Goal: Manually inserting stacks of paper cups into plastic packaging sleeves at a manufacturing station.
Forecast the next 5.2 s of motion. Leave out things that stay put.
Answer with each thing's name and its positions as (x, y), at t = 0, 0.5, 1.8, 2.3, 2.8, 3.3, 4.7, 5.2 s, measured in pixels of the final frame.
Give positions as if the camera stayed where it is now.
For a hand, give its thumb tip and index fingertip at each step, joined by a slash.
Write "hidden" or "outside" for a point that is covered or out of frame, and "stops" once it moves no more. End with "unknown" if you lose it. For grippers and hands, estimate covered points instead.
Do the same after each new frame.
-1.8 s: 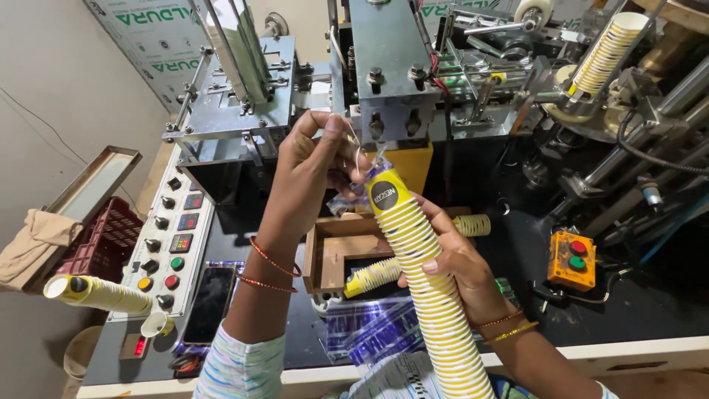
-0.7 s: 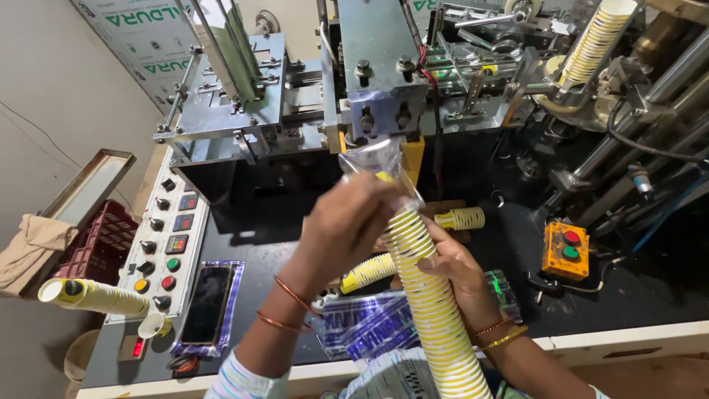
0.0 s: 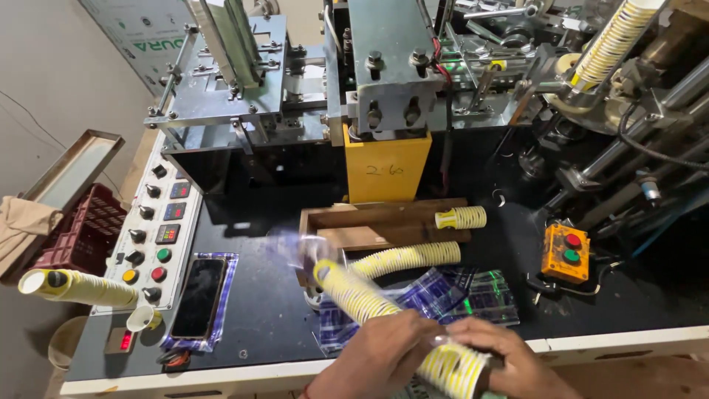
long stack of yellow paper cups: (393, 327) (379, 263) (441, 268) (425, 271) (517, 332) (438, 262) (337, 355) outside
clear plastic sleeve with purple print: (354, 294) (379, 263) (440, 273) (432, 288) (506, 320) (430, 257) (367, 321) outside
left hand: (432, 347)/(435, 329) (457, 311)/(472, 296) (446, 283)/(445, 239) (443, 285)/(442, 266) (432, 251)/(435, 249) (428, 260)/(426, 251) (378, 364)/(369, 306) outside
right hand: (470, 383)/(448, 340) (429, 306)/(433, 289) (472, 296)/(467, 301) (479, 326)/(465, 316) (465, 226)/(457, 230) (447, 260)/(448, 261) (435, 213)/(435, 217) unknown

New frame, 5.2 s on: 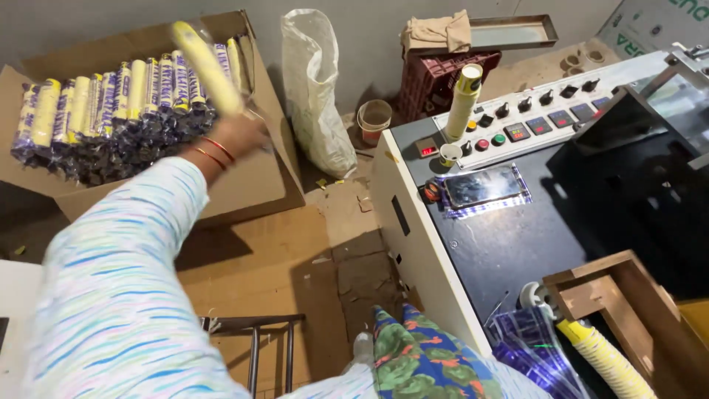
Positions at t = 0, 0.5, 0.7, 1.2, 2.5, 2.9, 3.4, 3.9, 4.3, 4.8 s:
long stack of yellow paper cups: (609, 364) (609, 364) (609, 364) outside (704, 386) (677, 370) stops
short stack of yellow paper cups: outside outside outside (640, 311) hidden hidden hidden hidden hidden hidden
clear plastic sleeve with purple print: hidden hidden outside outside outside outside outside outside outside (544, 379)
left hand: (260, 145)/(265, 145) (447, 296)/(455, 288) (524, 363)/(535, 351) outside/(582, 380) outside outside outside/(565, 398) outside/(564, 375) (557, 332)/(555, 333) (566, 310)/(580, 305)

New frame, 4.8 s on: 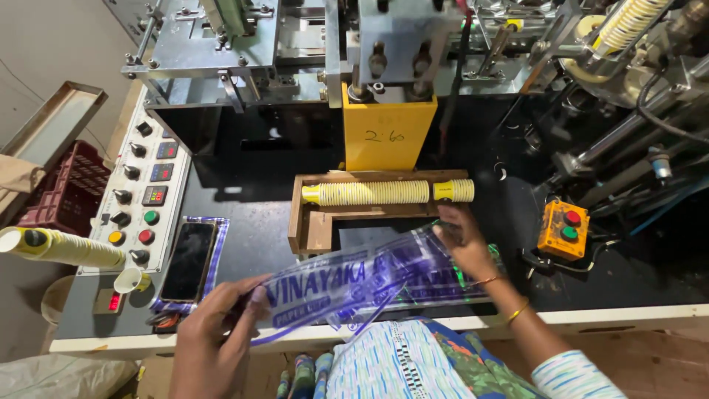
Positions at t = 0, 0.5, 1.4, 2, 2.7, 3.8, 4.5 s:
long stack of yellow paper cups: (369, 193) (369, 193) (369, 193) (369, 193) (369, 193) (373, 198) (419, 244)
clear plastic sleeve with purple print: (354, 283) (314, 296) (348, 329) (417, 281) (408, 273) (367, 263) (366, 224)
left hand: (262, 299)/(265, 281) (207, 309)/(207, 290) (341, 343)/(356, 313) (382, 267)/(383, 272) (405, 262)/(386, 274) (321, 205)/(320, 203) (360, 154)/(364, 145)
right hand: (433, 234)/(438, 216) (407, 264)/(406, 256) (389, 340)/(372, 281) (442, 244)/(429, 237) (427, 257)/(432, 260) (424, 204)/(425, 204) (414, 187)/(399, 150)

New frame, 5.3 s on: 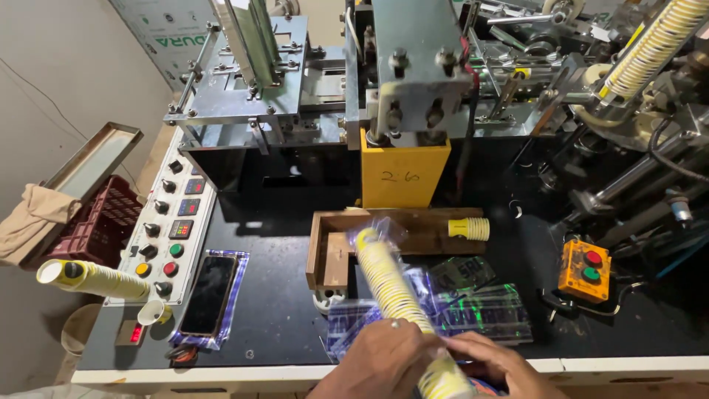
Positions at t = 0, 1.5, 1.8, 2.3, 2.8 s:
long stack of yellow paper cups: (404, 316) (543, 293) (432, 269) (429, 319) (431, 317)
clear plastic sleeve with purple print: (390, 283) (532, 289) (418, 277) (420, 299) (433, 298)
left hand: (435, 366)/(435, 348) (393, 267)/(399, 254) (418, 271)/(417, 268) (419, 280)/(417, 272) (427, 302)/(431, 296)
right hand: (465, 393)/(440, 340) (425, 292)/(418, 295) (432, 288)/(432, 284) (460, 261)/(448, 262) (452, 260)/(450, 255)

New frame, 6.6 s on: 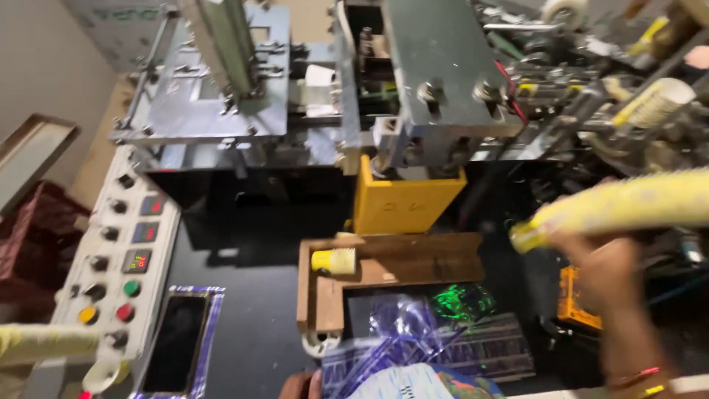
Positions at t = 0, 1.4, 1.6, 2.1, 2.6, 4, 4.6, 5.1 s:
long stack of yellow paper cups: (626, 207) (392, 258) (389, 257) (389, 259) stops
few nested yellow paper cups: hidden hidden hidden (452, 260) (477, 259) stops
clear plastic sleeve with purple print: hidden hidden hidden hidden hidden (492, 378) (511, 363) (453, 379)
left hand: (317, 375)/(312, 378) (425, 285)/(441, 263) (430, 280)/(447, 258) (428, 280)/(451, 251) (414, 299)/(425, 281) outside/(446, 369) (383, 354)/(387, 356) (462, 391)/(438, 395)
right hand: (557, 230)/(577, 205) (458, 265)/(452, 255) (453, 268)/(448, 257) (453, 265)/(455, 257) (483, 270)/(486, 264) (537, 358)/(531, 340) (655, 357)/(659, 346) (478, 378)/(476, 362)

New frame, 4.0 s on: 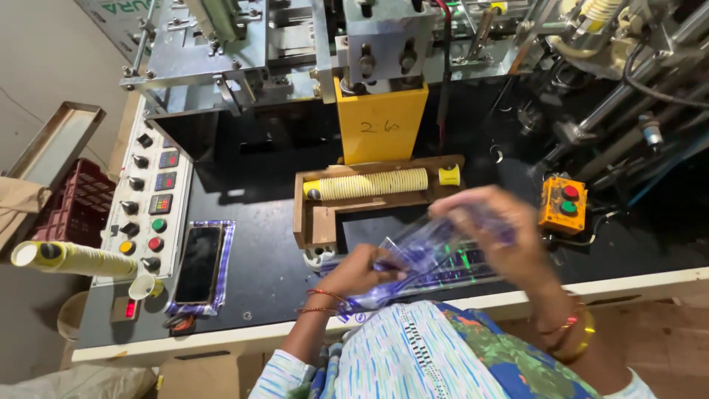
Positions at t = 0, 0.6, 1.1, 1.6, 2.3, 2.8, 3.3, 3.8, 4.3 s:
long stack of yellow paper cups: (366, 184) (366, 184) (366, 184) (366, 184) (373, 195) (420, 229) (420, 246) (390, 266) (406, 236)
clear plastic sleeve with purple print: (432, 246) (467, 252) (410, 262) (398, 270) (371, 258) (378, 230) (387, 148) (381, 235) (427, 249)
left hand: (402, 278)/(403, 254) (353, 252)/(357, 255) (416, 270)/(397, 276) (394, 257)/(393, 251) (325, 207)/(322, 204) (379, 179)/(379, 173) (384, 138)/(385, 123) (415, 298)/(411, 288) (460, 297)/(473, 274)
right hand: (459, 214)/(454, 199) (602, 236)/(607, 227) (430, 257)/(431, 249) (406, 258)/(414, 262) (419, 203)/(426, 201) (408, 175)/(407, 145) (403, 197)/(388, 161) (448, 323)/(425, 287) (432, 262)/(432, 257)

